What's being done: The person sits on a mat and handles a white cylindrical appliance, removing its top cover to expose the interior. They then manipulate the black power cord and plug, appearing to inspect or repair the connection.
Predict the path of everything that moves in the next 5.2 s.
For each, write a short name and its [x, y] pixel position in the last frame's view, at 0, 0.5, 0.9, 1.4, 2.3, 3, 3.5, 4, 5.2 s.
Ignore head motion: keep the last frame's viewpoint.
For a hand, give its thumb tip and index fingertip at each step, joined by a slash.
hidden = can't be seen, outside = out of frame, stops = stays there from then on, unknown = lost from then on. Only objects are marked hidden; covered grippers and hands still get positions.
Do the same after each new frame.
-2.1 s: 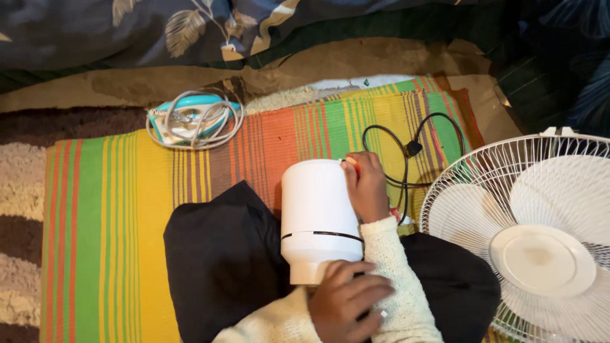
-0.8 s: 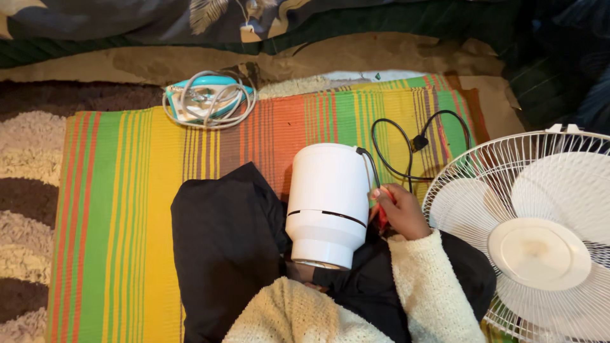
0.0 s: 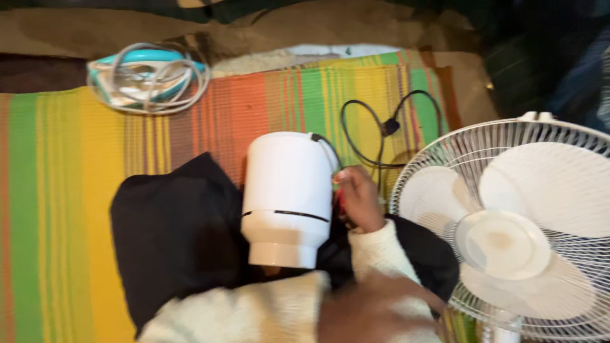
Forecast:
white blender base: [288, 198] [290, 194] [280, 168] [300, 143] [317, 108] [275, 116] [263, 113] stops
black power cord with plug: [383, 138] [386, 137] [390, 144] [391, 140] [392, 147] [370, 171] [361, 172] stops
red patterned cloth: [339, 202] [338, 205] [338, 202] [339, 196] [318, 205] [331, 220] [296, 226] [302, 223] [314, 201]
left hand: [409, 332]/[422, 303] [315, 268]/[316, 261] [293, 223]/[288, 215] [328, 160]/[333, 142] [294, 164]/[320, 141] [235, 119]/[230, 99] [267, 183]/[236, 160] [287, 177]/[292, 185] [295, 187]/[298, 182]
right hand: [342, 175]/[338, 179] [339, 177]/[338, 179] [337, 171]/[338, 173] [353, 160]/[348, 168] [332, 170]/[329, 175] [275, 205]/[281, 209] [285, 201]/[290, 211] [300, 202]/[306, 209] [318, 191]/[330, 203]

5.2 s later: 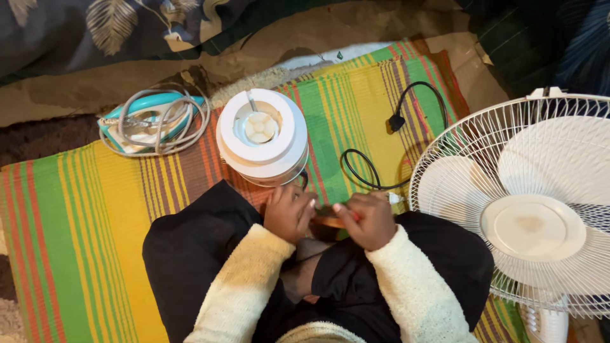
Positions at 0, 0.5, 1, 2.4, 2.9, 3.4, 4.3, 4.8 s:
black power cord with plug: [377, 185] [368, 173] [360, 168] [339, 181] [311, 205] [281, 210] [293, 201] [304, 209]
red patterned cloth: [334, 218] [328, 221] [340, 209] [354, 191] [325, 215] [318, 225] [320, 220] [325, 223]
left hand: [311, 206]/[312, 200] [306, 215]/[299, 210] [299, 216]/[293, 195] [315, 213]/[311, 197] [265, 212]/[248, 205] [254, 204]/[227, 177] [262, 195]/[265, 186] [292, 210]/[291, 207]
right hand: [336, 207]/[350, 216] [340, 191]/[346, 201] [365, 184]/[368, 196] [317, 204]/[319, 206] [343, 185]/[344, 193] [320, 198]/[326, 202] [327, 190]/[334, 196] [323, 194]/[329, 197]

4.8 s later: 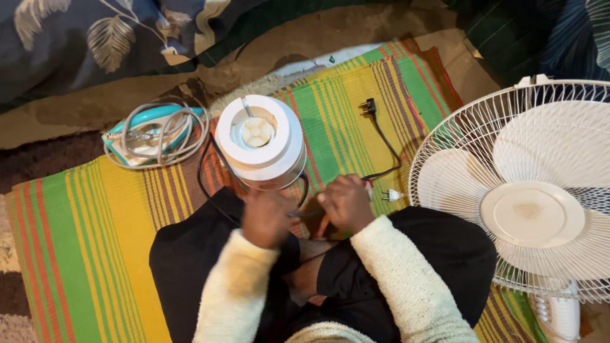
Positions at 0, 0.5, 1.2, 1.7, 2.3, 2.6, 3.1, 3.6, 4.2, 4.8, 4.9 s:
black power cord with plug: [301, 212] [304, 209] [310, 205] [280, 201] [238, 223] [222, 221] [230, 223] [229, 223] [227, 219] [228, 208] [226, 210]
red patterned cloth: [323, 224] [322, 222] [318, 222] [313, 218] [354, 194] [312, 224] [328, 218] [345, 203] [336, 202] [337, 190] [337, 191]
left hand: [290, 213]/[288, 209] [287, 209]/[290, 200] [305, 213]/[303, 197] [255, 194]/[259, 184] [317, 221]/[307, 221] [289, 212]/[280, 212] [315, 232]/[309, 223] [298, 209]/[299, 202] [310, 204]/[307, 190] [325, 210]/[323, 192] [325, 211]/[324, 196]
right hand: [319, 195]/[325, 198] [321, 193]/[327, 196] [319, 194]/[324, 199] [320, 190]/[324, 195] [311, 201]/[316, 205] [316, 187]/[321, 198] [328, 173]/[331, 182] [361, 165]/[377, 161] [337, 176]/[346, 168] [330, 180]/[332, 174] [330, 179]/[334, 173]

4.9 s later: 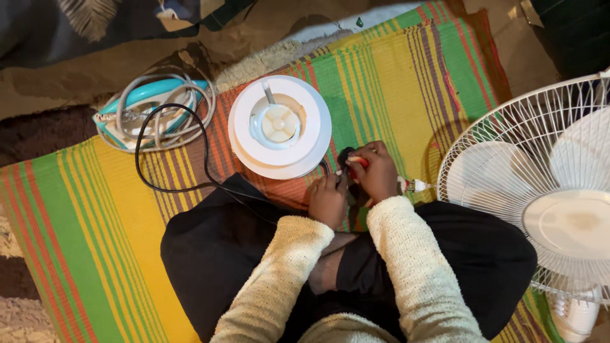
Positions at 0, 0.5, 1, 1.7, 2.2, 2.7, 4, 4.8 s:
red patterned cloth: [357, 175] [356, 180] [354, 189] [351, 187] [357, 190] [354, 191] stops
left hand: [343, 195]/[343, 179] [343, 186]/[342, 179] [329, 187]/[328, 182] [338, 198]/[342, 184] [347, 202]/[349, 194] [334, 187]/[327, 188] stops
right hand: [351, 162]/[356, 156] [351, 163]/[357, 159] [370, 152]/[372, 147] [352, 175]/[350, 173] [365, 168]/[366, 167] [347, 161]/[351, 154] [349, 164]/[352, 156] [350, 165]/[350, 160]

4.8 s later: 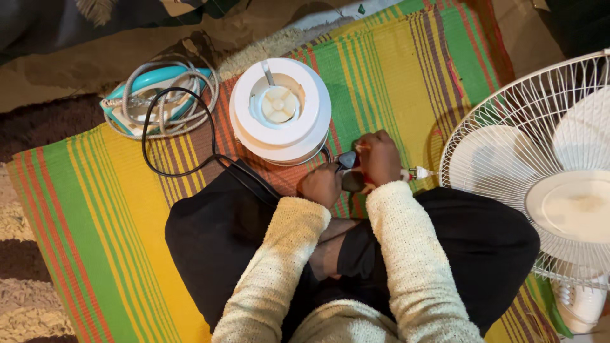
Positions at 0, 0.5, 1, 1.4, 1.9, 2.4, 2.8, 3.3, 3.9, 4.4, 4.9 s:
right hand: [359, 148]/[359, 143] [344, 168]/[341, 160] [347, 167]/[345, 160] [352, 165]/[351, 157] [340, 163]/[338, 157] [358, 148]/[360, 145] [364, 144]/[368, 137] [343, 161]/[348, 155] [351, 153]/[354, 148] [346, 159]/[344, 155] [347, 167]/[345, 162]

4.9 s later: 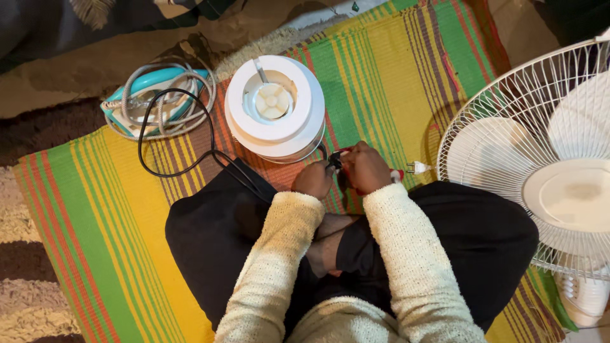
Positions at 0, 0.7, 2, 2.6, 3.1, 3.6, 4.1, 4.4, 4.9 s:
left hand: [332, 169]/[330, 170] [331, 164]/[330, 159] [336, 168]/[334, 166] [334, 168]/[334, 166] [336, 163]/[332, 164] [334, 156]/[330, 147] [332, 154]/[329, 145] stops
right hand: [346, 164]/[343, 159] [354, 167]/[356, 168] [354, 149]/[362, 144] [357, 155]/[360, 148] [348, 155]/[360, 151] [342, 148]/[347, 137] [343, 146]/[345, 148] [347, 143]/[354, 143] [343, 147]/[346, 138]

